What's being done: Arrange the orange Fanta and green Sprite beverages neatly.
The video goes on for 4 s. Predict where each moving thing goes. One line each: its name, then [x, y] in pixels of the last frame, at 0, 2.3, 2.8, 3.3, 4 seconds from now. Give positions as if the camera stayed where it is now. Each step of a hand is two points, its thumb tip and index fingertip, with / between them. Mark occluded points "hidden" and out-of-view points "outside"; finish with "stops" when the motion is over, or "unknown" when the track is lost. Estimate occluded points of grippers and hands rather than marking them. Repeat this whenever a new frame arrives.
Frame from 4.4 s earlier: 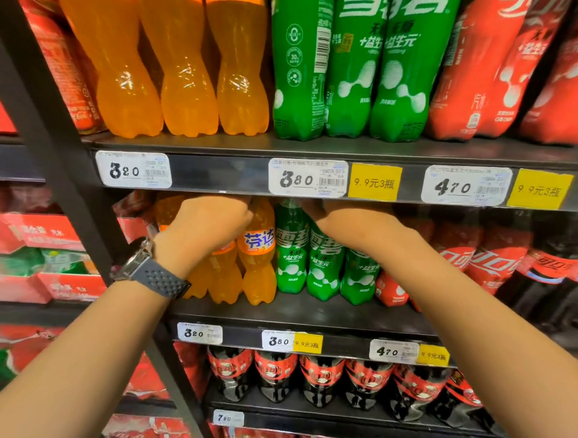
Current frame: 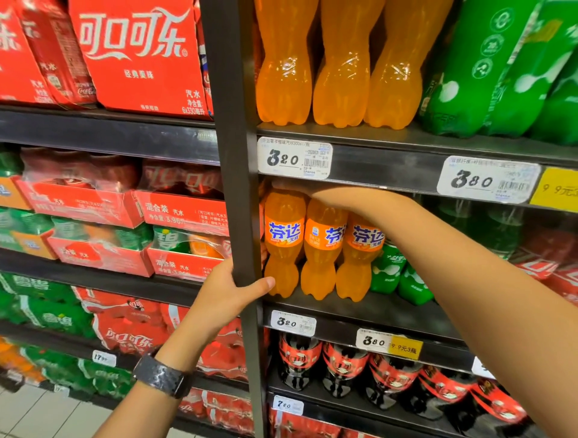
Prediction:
green Sprite bottle: [390, 262] [390, 262] [401, 257] [414, 252] hidden
green Sprite bottle: [421, 275] hidden [433, 259] [433, 259] hidden
green Sprite bottle: hidden [461, 270] [474, 272] [497, 276] hidden

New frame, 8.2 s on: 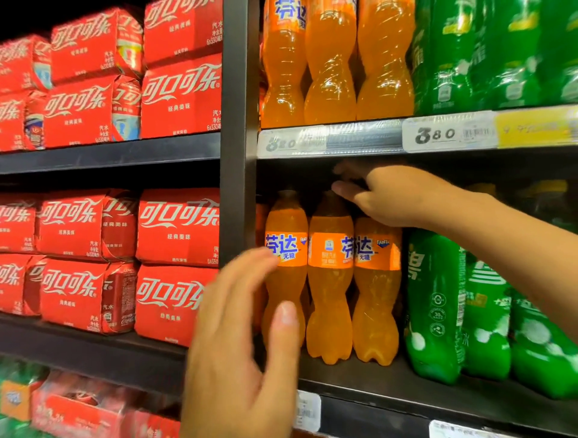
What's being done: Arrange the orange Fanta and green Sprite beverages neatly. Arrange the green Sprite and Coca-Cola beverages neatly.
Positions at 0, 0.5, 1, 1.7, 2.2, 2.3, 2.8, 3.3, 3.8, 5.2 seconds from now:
orange Fanta bottle: [331, 275] [331, 274] [359, 292] stops
orange Fanta bottle: [377, 275] [377, 275] [380, 274] [381, 275] [386, 276] [394, 282] stops
green Sprite bottle: [437, 289] [437, 289] [437, 289] [437, 289] [437, 289] [437, 289] [437, 289] [435, 288] [435, 290] [494, 300]
right hand: [333, 182]/[330, 163] [324, 186]/[325, 173] [355, 178]/[352, 163] [372, 189]/[370, 179] [367, 188]/[371, 179] [383, 178]/[384, 174] [476, 189]/[473, 183] [468, 188]/[473, 192] [473, 194]/[471, 192] [527, 193]/[531, 190]

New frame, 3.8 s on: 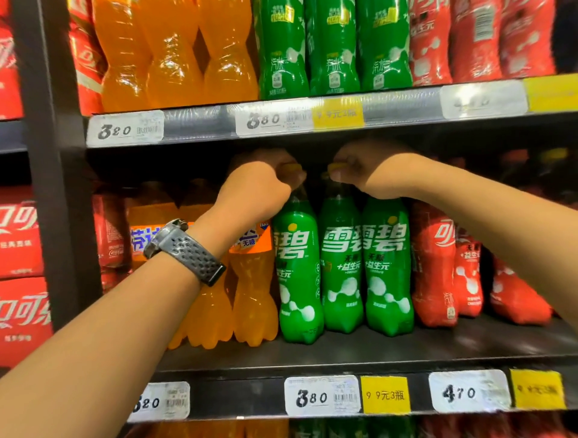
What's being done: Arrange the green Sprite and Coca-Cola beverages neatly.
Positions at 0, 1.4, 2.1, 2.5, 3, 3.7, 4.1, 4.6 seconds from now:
green Sprite bottle: [297, 264] [322, 262] stops
green Sprite bottle: [341, 257] [346, 258] [353, 267] stops
red-wrapped Coca-Cola bottle: [435, 257] [435, 257] [435, 257] [434, 253] [429, 254] [432, 253] [431, 253] [436, 269]
red-wrapped Coca-Cola bottle: [519, 275] [519, 275] [519, 275] [519, 275] [519, 275] [519, 275] [519, 275] [517, 251]
left hand: [300, 171]/[298, 165] [349, 172]/[344, 158] [443, 163]/[425, 139] [437, 164]/[418, 168] [428, 162]/[417, 163] [438, 170]/[421, 160] [432, 167]/[420, 154] [521, 152]/[509, 142]
right hand: [328, 175]/[331, 172] [366, 171]/[373, 168] [444, 151]/[440, 158] [436, 169]/[445, 157] [446, 165]/[452, 167] [453, 160]/[455, 163] [459, 154]/[454, 152] [540, 144]/[531, 145]

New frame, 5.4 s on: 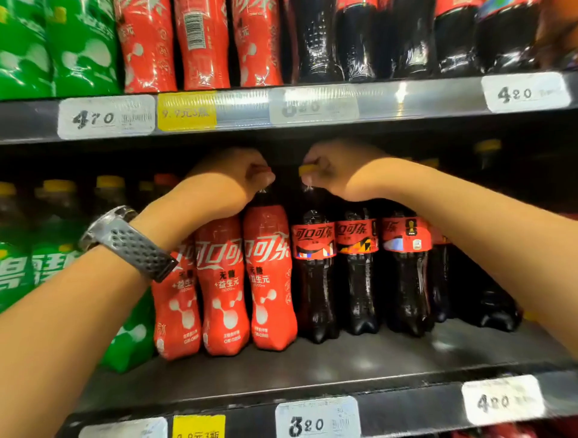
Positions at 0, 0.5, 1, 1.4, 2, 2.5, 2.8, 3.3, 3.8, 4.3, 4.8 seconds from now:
red-wrapped Coca-Cola bottle: [269, 271] [269, 272] [273, 284] stops
dark cola bottle with yellow cap: [407, 256] [407, 256] [407, 256] [407, 256] [407, 256] [406, 253] [402, 254] [398, 253] stops
large dark cola bottle with yellow cap: [488, 266] [488, 266] [488, 266] [488, 266] [488, 266] [488, 266] [488, 266] [488, 266] [488, 266] [494, 251] [498, 250]
left hand: [271, 175]/[269, 172] [270, 173]/[267, 168] [321, 169]/[317, 164] [315, 169]/[312, 165] [366, 156]/[367, 138] [400, 171]/[408, 160] [401, 166]/[398, 164] [404, 165]/[398, 166] [403, 163]/[393, 165] [452, 158]/[440, 144] [450, 158]/[435, 161]
right hand: [303, 174]/[306, 166] [299, 172]/[302, 166] [332, 179]/[340, 168] [338, 172]/[336, 168] [397, 144]/[391, 151] [413, 167]/[422, 158] [410, 171]/[425, 158] [406, 168]/[436, 161] [418, 167]/[433, 162] [481, 159]/[469, 155] [486, 154]/[475, 137]

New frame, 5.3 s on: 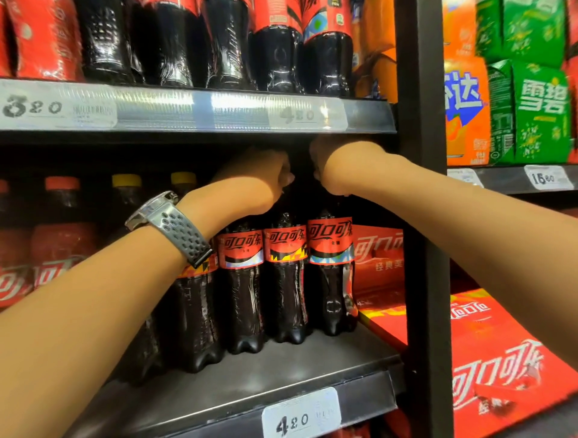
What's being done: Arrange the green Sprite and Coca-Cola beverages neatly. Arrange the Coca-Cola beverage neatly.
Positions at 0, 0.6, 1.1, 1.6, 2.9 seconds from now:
large dark cola bottle with yellow cap: [331, 261] [332, 259] [338, 210] [338, 210] hidden
large dark cola bottle with yellow cap: [327, 38] [327, 38] [327, 38] [327, 38] [326, 50]
left hand: [290, 172]/[286, 173] [295, 186]/[284, 177] outside outside outside
right hand: [323, 175]/[322, 170] [319, 185]/[316, 173] [341, 11]/[329, 4] [303, 48]/[339, 8] outside

